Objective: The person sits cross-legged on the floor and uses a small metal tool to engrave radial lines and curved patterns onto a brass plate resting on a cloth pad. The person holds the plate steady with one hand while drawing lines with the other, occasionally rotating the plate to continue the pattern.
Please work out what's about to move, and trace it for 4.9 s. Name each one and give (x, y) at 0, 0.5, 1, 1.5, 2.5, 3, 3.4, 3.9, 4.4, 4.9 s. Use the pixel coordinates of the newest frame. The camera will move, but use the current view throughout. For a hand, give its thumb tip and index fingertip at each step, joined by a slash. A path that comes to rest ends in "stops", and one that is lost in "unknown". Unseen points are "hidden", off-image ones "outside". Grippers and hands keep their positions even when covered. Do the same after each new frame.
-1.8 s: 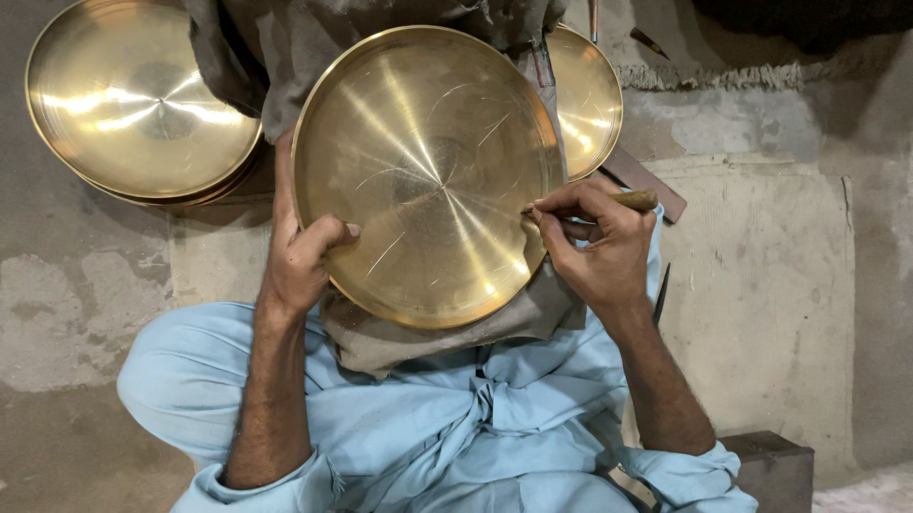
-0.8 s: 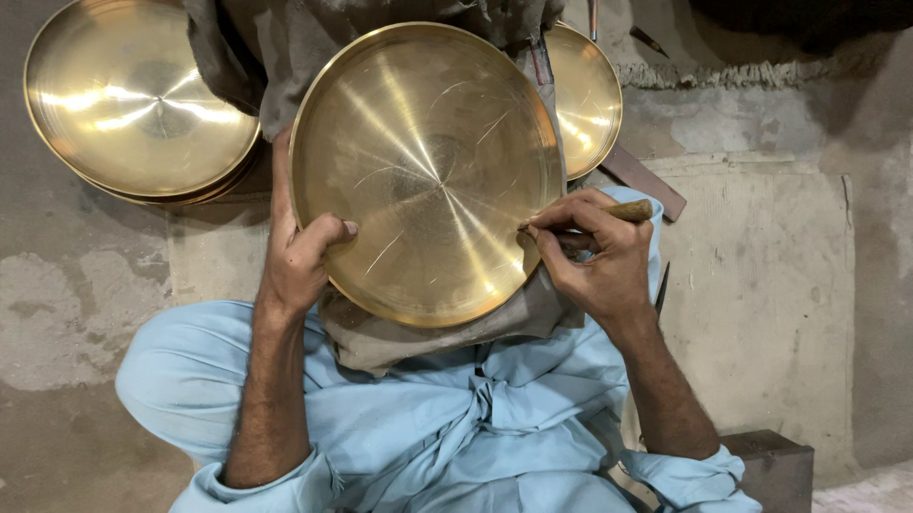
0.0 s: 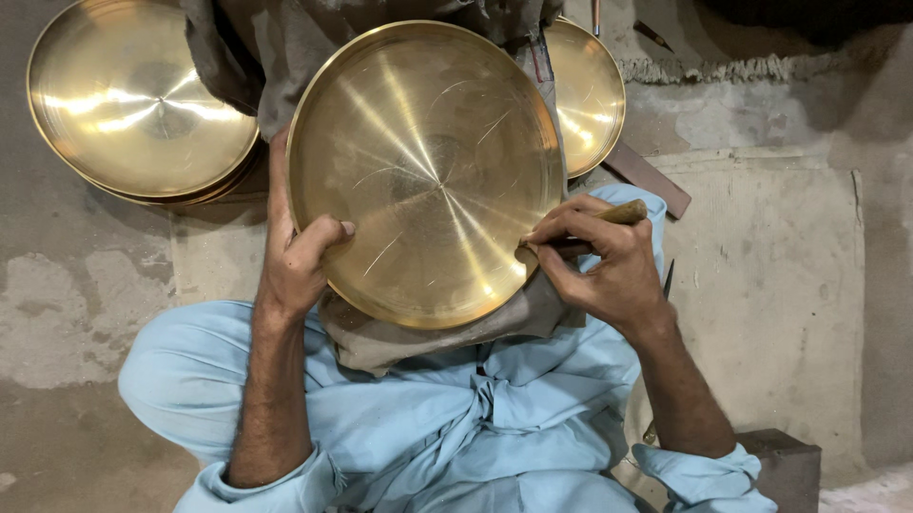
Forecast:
engraved round brass plate: (425, 174) (425, 175) (418, 199) (424, 161) (448, 146) stops
wooden-handled engraving tool: (583, 225) (579, 229) (686, 210) (638, 230) (487, 212) stops
left hand: (337, 232)/(313, 115) (333, 229)/(303, 120) (266, 180)/(293, 125) (319, 224)/(301, 132) (363, 219)/(349, 142) (360, 216)/(349, 147) (361, 207)/(360, 157) (356, 202)/(355, 153) (352, 197)/(366, 166) (350, 198)/(343, 149)
right hand: (538, 244)/(533, 234) (538, 260)/(528, 251) (640, 217)/(647, 207) (588, 244)/(593, 235) (437, 230)/(432, 218) (437, 229)/(434, 216) (437, 232)/(429, 220) (444, 246)/(431, 233) (450, 258)/(439, 249) (460, 264)/(450, 257)

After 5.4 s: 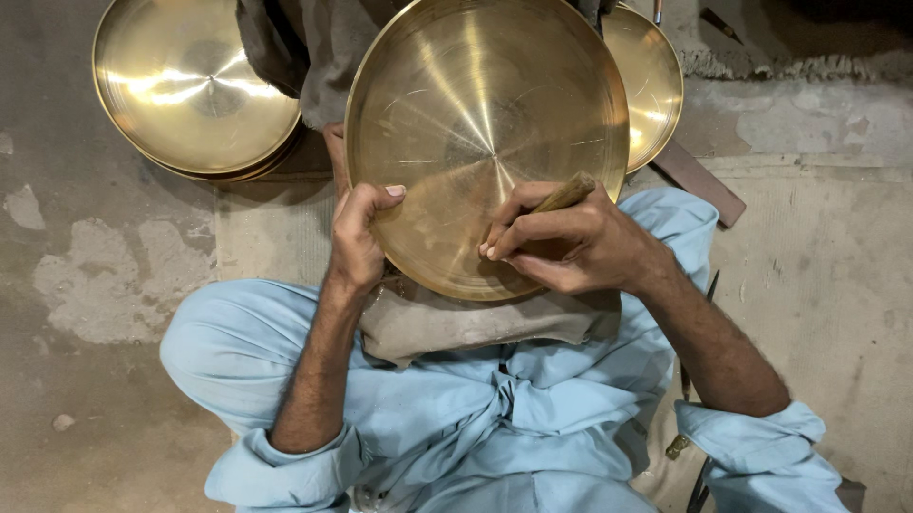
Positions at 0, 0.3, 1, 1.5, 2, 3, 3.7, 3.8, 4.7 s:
engraved round brass plate: (486, 145) (486, 145) (480, 147) (481, 143) (492, 202) (465, 180) stops
wooden-handled engraving tool: (536, 218) (542, 221) (558, 233) (565, 238) (694, 232) (641, 173) (643, 177) (644, 178) (648, 200)
left hand: (385, 185)/(400, 153) (382, 184)/(398, 157) (377, 185)/(388, 159) (382, 195)/(373, 139) (344, 145)/(392, 115) (366, 214)/(390, 196) (372, 217)/(386, 215) (368, 219)/(389, 209) (369, 225)/(399, 209)
right hand: (510, 264)/(499, 257) (508, 265)/(497, 255) (520, 274)/(513, 265) (528, 276)/(523, 268) (636, 241)/(646, 232) (587, 179)/(586, 169) (588, 184)/(589, 174) (588, 184)/(590, 176) (597, 204)/(595, 195)

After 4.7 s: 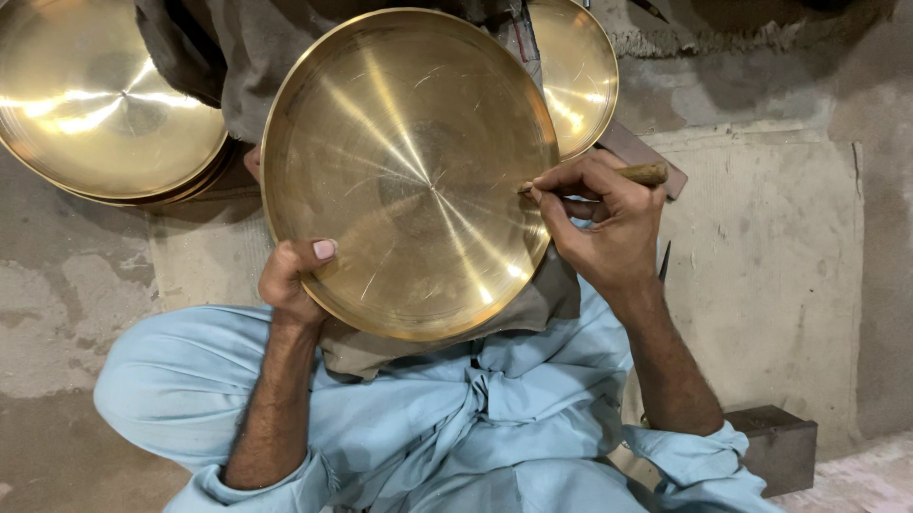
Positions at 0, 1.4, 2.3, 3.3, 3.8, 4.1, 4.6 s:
engraved round brass plate: (409, 174) (409, 172) (409, 171) (416, 158) (422, 144) stops
wooden-handled engraving tool: (592, 181) (591, 210) (583, 222) (648, 214) (505, 217) (468, 216) (464, 216)
left hand: (313, 237)/(344, 217) (334, 236)/(335, 236) (315, 245)/(289, 147) (301, 199)/(310, 194) (327, 175)/(328, 129) (330, 170)/(335, 133) (334, 168)/(334, 129)
right hand: (543, 190)/(539, 181) (538, 224)/(534, 211) (539, 253)/(532, 244) (591, 235)/(597, 225) (464, 244)/(452, 231) (425, 240)/(415, 228) (414, 240)/(409, 225)

